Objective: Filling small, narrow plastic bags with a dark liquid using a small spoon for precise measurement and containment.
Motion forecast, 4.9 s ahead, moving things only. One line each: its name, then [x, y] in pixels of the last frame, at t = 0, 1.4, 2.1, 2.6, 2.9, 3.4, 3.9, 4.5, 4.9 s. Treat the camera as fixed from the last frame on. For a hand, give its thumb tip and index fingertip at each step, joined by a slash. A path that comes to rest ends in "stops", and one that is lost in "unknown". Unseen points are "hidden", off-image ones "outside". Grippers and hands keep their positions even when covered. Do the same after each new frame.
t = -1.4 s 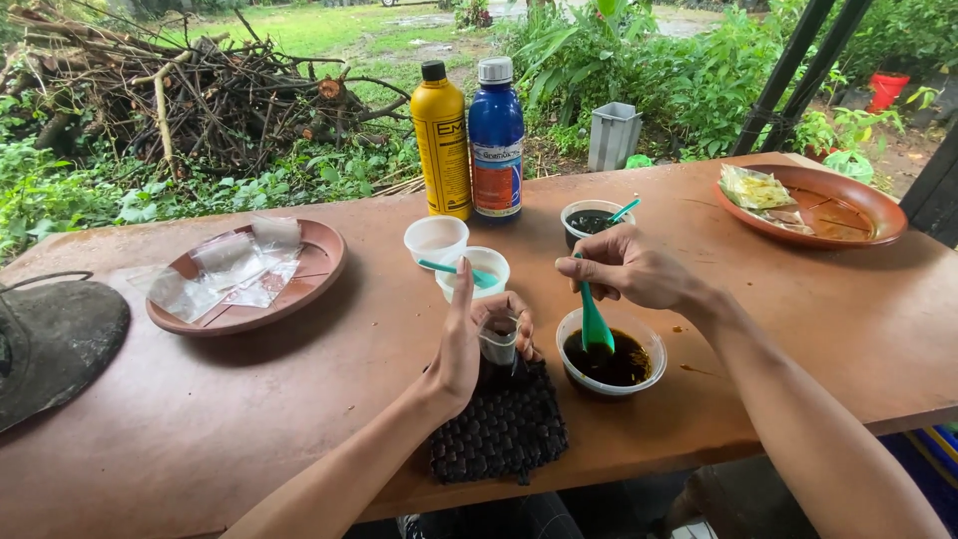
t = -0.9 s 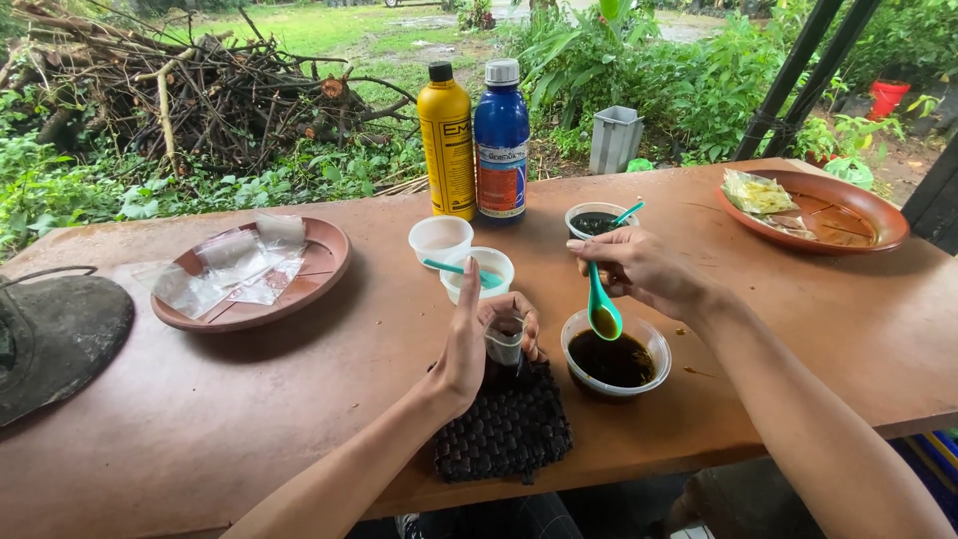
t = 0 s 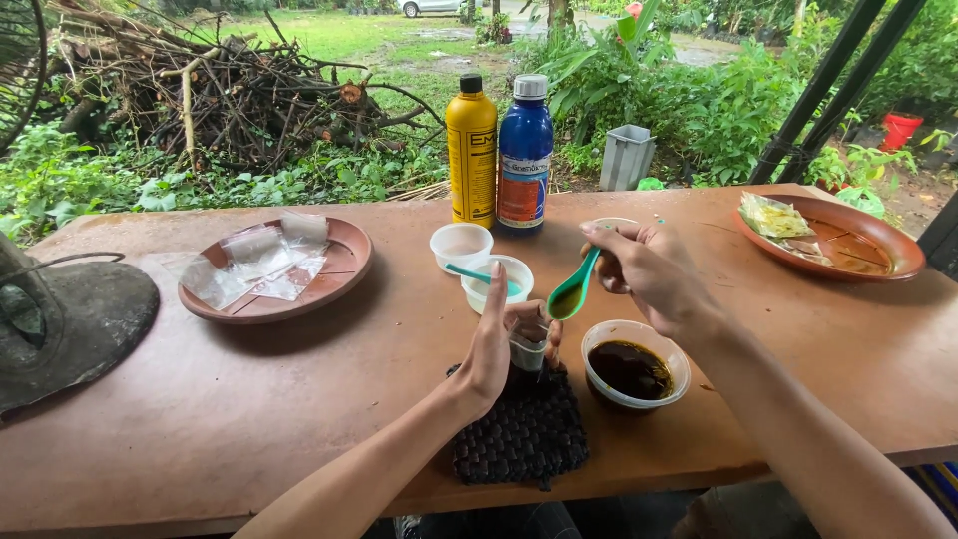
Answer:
green plastic soup spoon: [575, 286] [640, 341] hidden hidden hidden hidden hidden hidden hidden
left hand: [496, 268]/[561, 340] [495, 271]/[567, 301] [494, 265]/[534, 271] [503, 260]/[548, 268] [498, 260]/[557, 281] [499, 254]/[553, 282] [510, 326]/[504, 277] [518, 357]/[524, 308] [518, 357]/[523, 306]
right hand: [583, 229]/[591, 258] [631, 304]/[639, 273] [535, 364]/[509, 302] [535, 357]/[514, 313] [533, 346]/[520, 319] [536, 351]/[519, 318] [531, 354]/[515, 312] [534, 353]/[524, 307] [539, 356]/[528, 312]

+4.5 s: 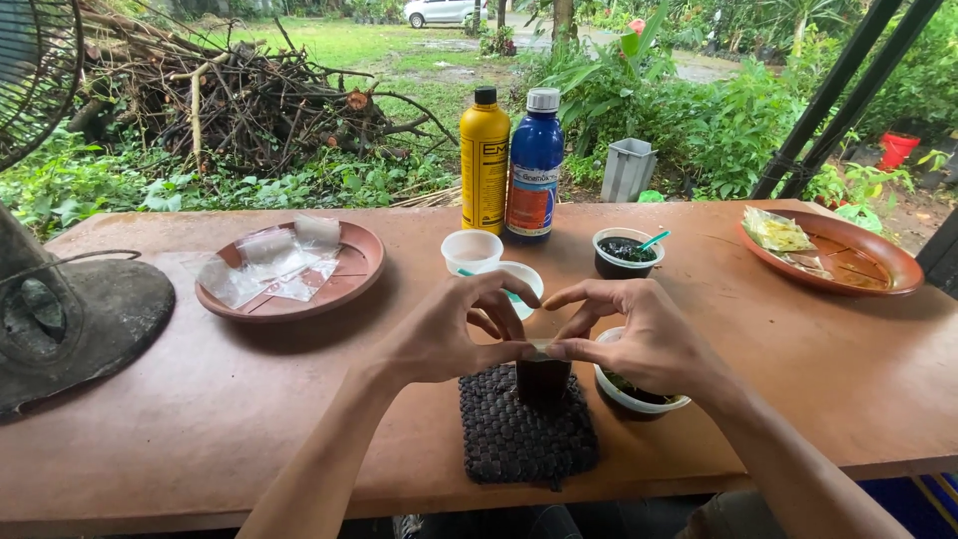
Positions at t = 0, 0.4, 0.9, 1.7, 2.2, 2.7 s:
left hand: [535, 357]/[540, 309] [535, 356]/[540, 307] [532, 359]/[539, 309] [513, 273]/[547, 291] [499, 272]/[573, 313] [516, 271]/[595, 314]

